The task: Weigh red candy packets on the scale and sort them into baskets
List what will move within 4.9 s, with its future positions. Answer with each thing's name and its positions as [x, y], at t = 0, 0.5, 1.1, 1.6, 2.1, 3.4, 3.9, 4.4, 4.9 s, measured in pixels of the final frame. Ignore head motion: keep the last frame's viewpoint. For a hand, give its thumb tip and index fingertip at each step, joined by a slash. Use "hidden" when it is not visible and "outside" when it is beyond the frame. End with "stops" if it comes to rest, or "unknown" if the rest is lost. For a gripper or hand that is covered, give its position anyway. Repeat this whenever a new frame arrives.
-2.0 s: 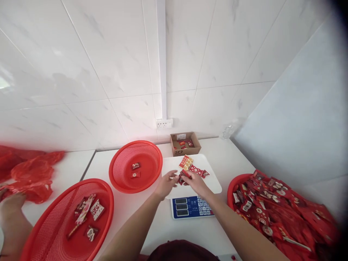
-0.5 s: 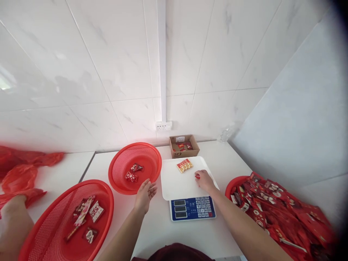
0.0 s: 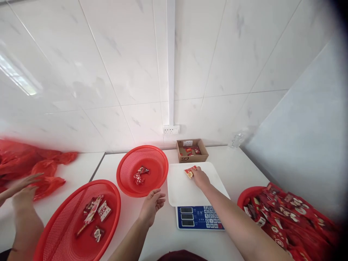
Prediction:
yellow and red snack packet: [191, 172] [177, 201] [179, 217] [178, 216] [155, 177] [137, 177] stops
red plastic bag: hidden hidden outside outside outside [302, 246] [322, 242] [315, 242] [328, 258]
left hand: [160, 192]/[160, 191] [174, 194]/[175, 192] [178, 203]/[180, 201] [179, 203]/[186, 204] [152, 172]/[154, 171] [164, 202]/[168, 198] [166, 204]/[169, 201] [169, 207]/[172, 202] [168, 207]/[171, 203]
right hand: [194, 176]/[191, 170] [176, 199]/[174, 198] [177, 209]/[174, 193] [185, 201]/[179, 189] [184, 194]/[180, 187] [305, 249]/[303, 243] [337, 244]/[321, 238] [329, 240]/[317, 227] [339, 242]/[330, 231]

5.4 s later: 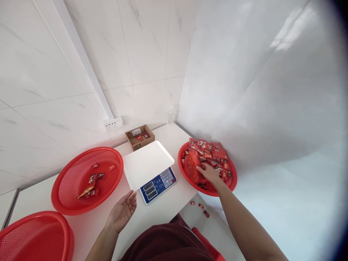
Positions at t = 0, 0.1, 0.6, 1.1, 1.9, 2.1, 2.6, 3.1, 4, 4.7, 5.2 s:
red plastic bag: [192, 164] [191, 163] [191, 163] [206, 169] [204, 171] [180, 198] [184, 203] [184, 200] [217, 163] [236, 170] hidden
left hand: [132, 195]/[133, 191] [131, 196]/[132, 192] [133, 195]/[134, 191] [135, 196]/[136, 192] [149, 194]/[149, 188] [178, 201]/[175, 188] [154, 182]/[158, 188] [145, 178]/[143, 194] [141, 193]/[143, 197] [155, 192]/[154, 194] [171, 190]/[168, 191]
right hand: [197, 166]/[200, 164] [195, 169]/[198, 166] [194, 170]/[194, 168] [210, 161]/[205, 160] [204, 172]/[203, 171] [184, 194]/[181, 194] [195, 208]/[193, 216] [211, 197]/[212, 207] [221, 165]/[222, 161] [253, 175]/[243, 180] unknown

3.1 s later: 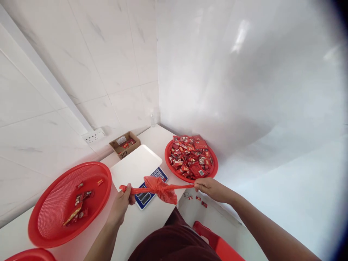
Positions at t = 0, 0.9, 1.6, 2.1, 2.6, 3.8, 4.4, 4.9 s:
red plastic bag: [159, 188] [195, 154] [203, 156] hidden hidden hidden hidden hidden
left hand: [132, 183]/[133, 199] [130, 198]/[134, 202] [144, 194]/[144, 197] [160, 188]/[158, 190] [149, 189]/[148, 192] [140, 183]/[141, 189] [153, 174]/[153, 180] [143, 180]/[143, 186]
right hand: [193, 184]/[197, 193] [201, 155]/[202, 151] [222, 157]/[217, 163] unknown

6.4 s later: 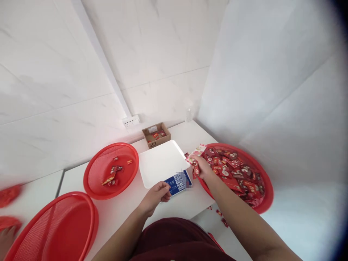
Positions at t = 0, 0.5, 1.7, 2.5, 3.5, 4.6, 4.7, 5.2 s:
long pink and white packet: [197, 152] [176, 148] [161, 162] [156, 163] stops
dark red candy packet: hidden [167, 151] hidden [164, 161] stops
dark red picture candy packet: hidden hidden hidden hidden hidden [166, 180] [167, 173] [160, 169]
red candy packet: hidden hidden hidden hidden hidden [154, 203] [151, 204] [143, 208]
left hand: [170, 185]/[169, 189] [153, 191]/[153, 194] [151, 196]/[150, 200] [152, 196]/[151, 201] [157, 198]/[156, 202] [157, 196]/[158, 198] [153, 197]/[154, 200] [147, 203]/[147, 204]
right hand: [190, 156]/[194, 158] [166, 151]/[168, 152] [162, 157]/[161, 156] [172, 175]/[169, 169] [208, 176]/[207, 174] [164, 179]/[164, 180] [165, 173]/[164, 172] [161, 176]/[156, 168]

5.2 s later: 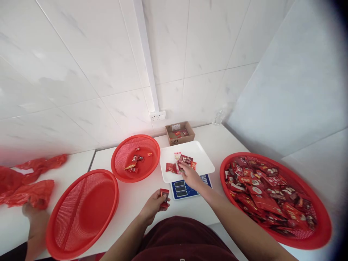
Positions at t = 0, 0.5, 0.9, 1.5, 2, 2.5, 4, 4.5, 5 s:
red mesh basket: [136, 158] [136, 158] [136, 158] [136, 159] [122, 207] [71, 215] [74, 207] stops
red mesh basket: [83, 214] [83, 214] [83, 214] [83, 214] [82, 174] [132, 165] stops
small dark candy packet: hidden hidden hidden hidden hidden hidden [182, 160] [156, 157] [137, 174]
red candy packet: [164, 199] [178, 196] [206, 183] hidden hidden hidden hidden hidden hidden
left hand: [168, 194]/[167, 196] [188, 201]/[183, 195] [163, 180]/[159, 174] [123, 174]/[108, 172] [101, 184]/[103, 177] [106, 185]/[115, 180] [185, 168]/[188, 162] [158, 163]/[161, 160] [154, 185]/[153, 174]
right hand: [182, 173]/[177, 164] [178, 193]/[173, 197] [208, 176]/[202, 177] [228, 184]/[225, 181] [228, 184]/[225, 183] unknown

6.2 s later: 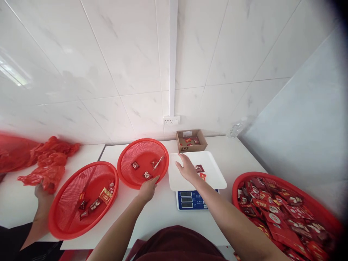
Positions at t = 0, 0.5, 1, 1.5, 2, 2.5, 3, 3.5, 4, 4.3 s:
dark red candy packet: [199, 168] [195, 170] [180, 175] [167, 165] [157, 156] [149, 149] stops
small orange-red candy packet: [203, 177] [196, 179] [188, 181] hidden hidden hidden hidden hidden hidden hidden
handful of red candy packets: hidden hidden hidden hidden hidden hidden hidden [285, 209] [196, 191] [192, 190]
left hand: [155, 185]/[159, 176] [157, 184]/[158, 176] [169, 178]/[168, 172] [172, 185]/[179, 189] [142, 156]/[153, 157] [172, 183]/[178, 183] [170, 185]/[174, 185] [172, 187]/[175, 187] [195, 184]/[204, 193] [187, 181]/[194, 186]
right hand: [177, 162]/[177, 154] [195, 173]/[194, 167] [182, 170]/[178, 173] [167, 190]/[162, 185] [237, 197]/[235, 189] [253, 207]/[252, 202] [240, 193]/[247, 183] [282, 201]/[281, 198] [196, 185]/[194, 180] [195, 176]/[194, 175]

